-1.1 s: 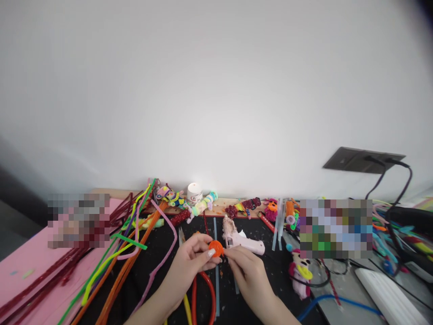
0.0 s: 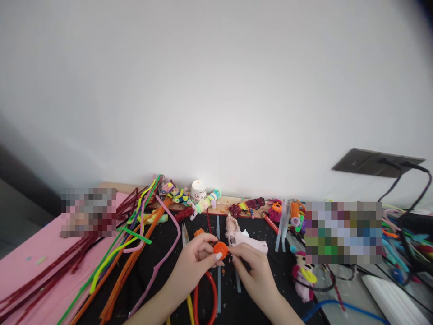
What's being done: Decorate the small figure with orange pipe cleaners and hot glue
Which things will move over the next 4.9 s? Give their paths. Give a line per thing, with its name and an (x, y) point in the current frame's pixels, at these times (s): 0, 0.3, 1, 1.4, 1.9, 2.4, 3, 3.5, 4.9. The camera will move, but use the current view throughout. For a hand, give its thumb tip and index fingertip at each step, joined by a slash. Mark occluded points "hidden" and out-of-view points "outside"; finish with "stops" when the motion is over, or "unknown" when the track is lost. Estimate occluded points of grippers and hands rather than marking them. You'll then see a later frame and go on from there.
coiled orange pipe cleaner piece: (221, 250) (220, 244) (221, 220) (221, 222) (221, 223) (222, 224) (222, 223) (221, 224) (222, 227)
left hand: (222, 253)/(218, 243) (222, 245)/(218, 236) (221, 223)/(218, 216) (220, 222)/(218, 216) (219, 224)/(218, 217) (219, 226)/(218, 218) (218, 226)/(218, 218) (219, 226)/(219, 219) (222, 225)/(220, 223)
right hand: (234, 256)/(224, 254) (233, 247)/(224, 247) (238, 228)/(230, 222) (237, 228)/(230, 224) (231, 230)/(228, 228) (229, 229)/(227, 226) (229, 229)/(225, 229) (229, 228)/(225, 229) (232, 229)/(229, 230)

